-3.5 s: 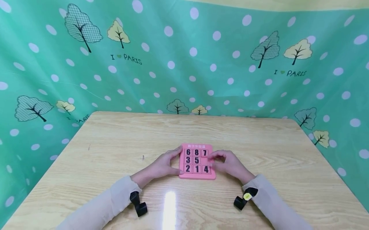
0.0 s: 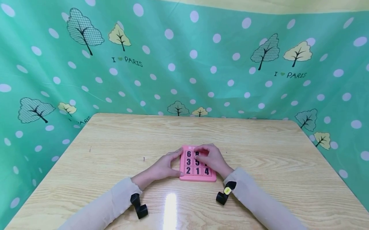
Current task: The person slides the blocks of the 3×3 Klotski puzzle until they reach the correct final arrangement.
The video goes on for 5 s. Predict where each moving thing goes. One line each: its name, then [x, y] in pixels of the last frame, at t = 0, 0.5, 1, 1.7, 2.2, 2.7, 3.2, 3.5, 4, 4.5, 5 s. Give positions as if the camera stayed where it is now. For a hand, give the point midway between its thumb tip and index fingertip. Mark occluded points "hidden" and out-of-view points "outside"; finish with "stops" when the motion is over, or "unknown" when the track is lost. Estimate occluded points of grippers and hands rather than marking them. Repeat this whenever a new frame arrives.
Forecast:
pink number 8 tile: [197, 154] [197, 154] [197, 154] [201, 154] [204, 154] [205, 155] [205, 154] [205, 154] hidden hidden hidden
right hand: [192, 154] [191, 155] [191, 155] [195, 155] [198, 155] [199, 155] [198, 154] [191, 154] [185, 153] [182, 153] [182, 154]

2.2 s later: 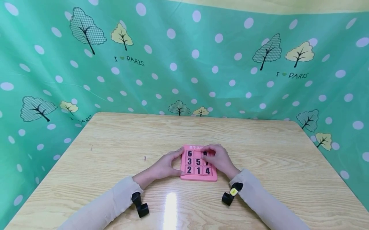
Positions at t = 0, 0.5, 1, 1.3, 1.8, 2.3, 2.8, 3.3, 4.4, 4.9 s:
pink number 6 tile: [190, 153] [190, 153] [190, 153] [190, 153] [190, 153] [190, 153] [191, 154] [191, 153] [199, 154] [199, 154]
right hand: [199, 155] [201, 155] [199, 153] [193, 154] [186, 153] [184, 153] [183, 153] [183, 153] [192, 154] [192, 155]

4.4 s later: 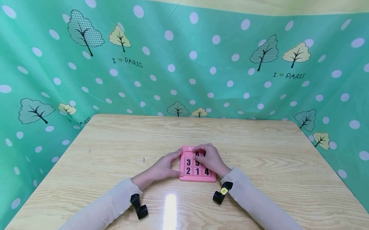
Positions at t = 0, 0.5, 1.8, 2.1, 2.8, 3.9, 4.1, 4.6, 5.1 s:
pink number 3 tile: [189, 162] [189, 162] [188, 160] [189, 157] stops
right hand: [190, 155] [190, 156] [189, 161] [189, 158] [189, 155] [191, 169] [190, 171] stops

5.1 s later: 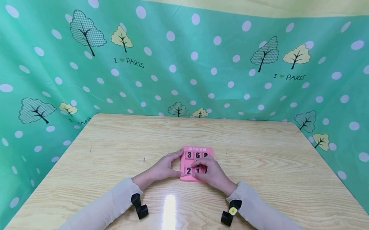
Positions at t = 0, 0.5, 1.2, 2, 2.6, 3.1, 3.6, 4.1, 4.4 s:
pink number 2 tile: [189, 171] [189, 170] [189, 166] [189, 162] stops
right hand: [190, 172] [191, 172] [190, 168] [189, 164] [192, 167] [198, 172] stops

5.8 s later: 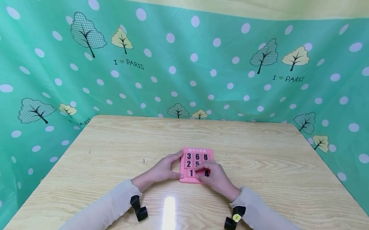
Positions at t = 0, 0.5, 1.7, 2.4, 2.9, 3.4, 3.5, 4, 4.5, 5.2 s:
pink number 4 tile: [207, 173] [207, 173] [207, 173] [206, 173] [202, 174] [198, 173] stops
right hand: [193, 175] [191, 175] [209, 175] [210, 175] [205, 176] [201, 175] [200, 175] [205, 169] stops

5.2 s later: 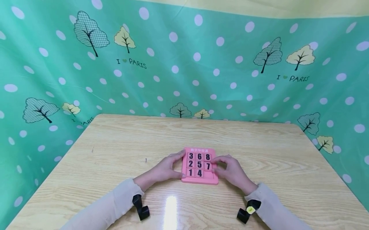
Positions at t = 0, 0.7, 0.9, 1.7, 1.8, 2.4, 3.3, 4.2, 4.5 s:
right hand: [210, 168] [211, 174] [211, 175] [211, 172] [212, 170] [210, 161] stops

